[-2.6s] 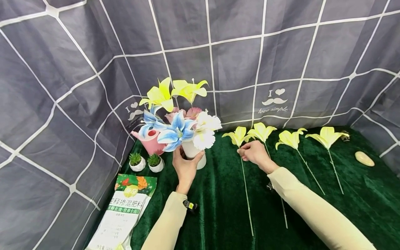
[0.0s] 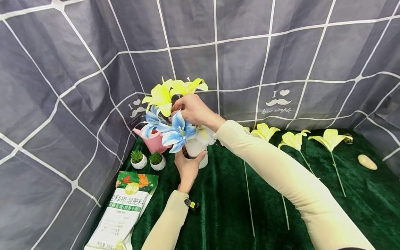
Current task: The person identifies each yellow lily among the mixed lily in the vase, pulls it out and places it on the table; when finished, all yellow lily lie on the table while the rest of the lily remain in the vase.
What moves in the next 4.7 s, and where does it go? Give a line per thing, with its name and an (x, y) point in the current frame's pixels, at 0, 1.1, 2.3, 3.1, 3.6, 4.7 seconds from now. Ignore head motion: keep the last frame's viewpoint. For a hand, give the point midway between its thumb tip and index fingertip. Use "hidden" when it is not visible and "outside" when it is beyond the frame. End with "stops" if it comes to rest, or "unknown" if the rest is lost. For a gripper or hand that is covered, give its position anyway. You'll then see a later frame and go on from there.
yellow lily: (161, 99) (177, 80) (174, 79) (160, 94) (159, 95) (179, 76)
right hand: (175, 114) (186, 104) (184, 102) (177, 108) (172, 112) (183, 95)

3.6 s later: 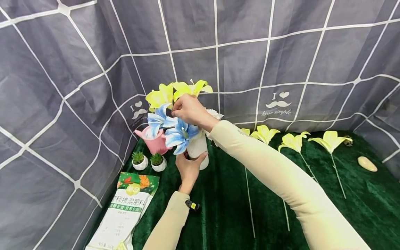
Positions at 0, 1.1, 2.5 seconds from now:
yellow lily: (161, 97) (181, 78) hidden
right hand: (174, 114) (184, 97) unknown

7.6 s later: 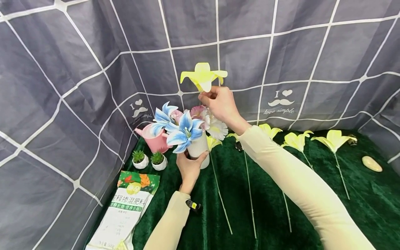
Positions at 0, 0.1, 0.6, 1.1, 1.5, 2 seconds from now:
yellow lily: (203, 78) (207, 74) (226, 65) (250, 56) (311, 52) hidden
right hand: (202, 97) (204, 95) (217, 86) (235, 78) (277, 70) unknown

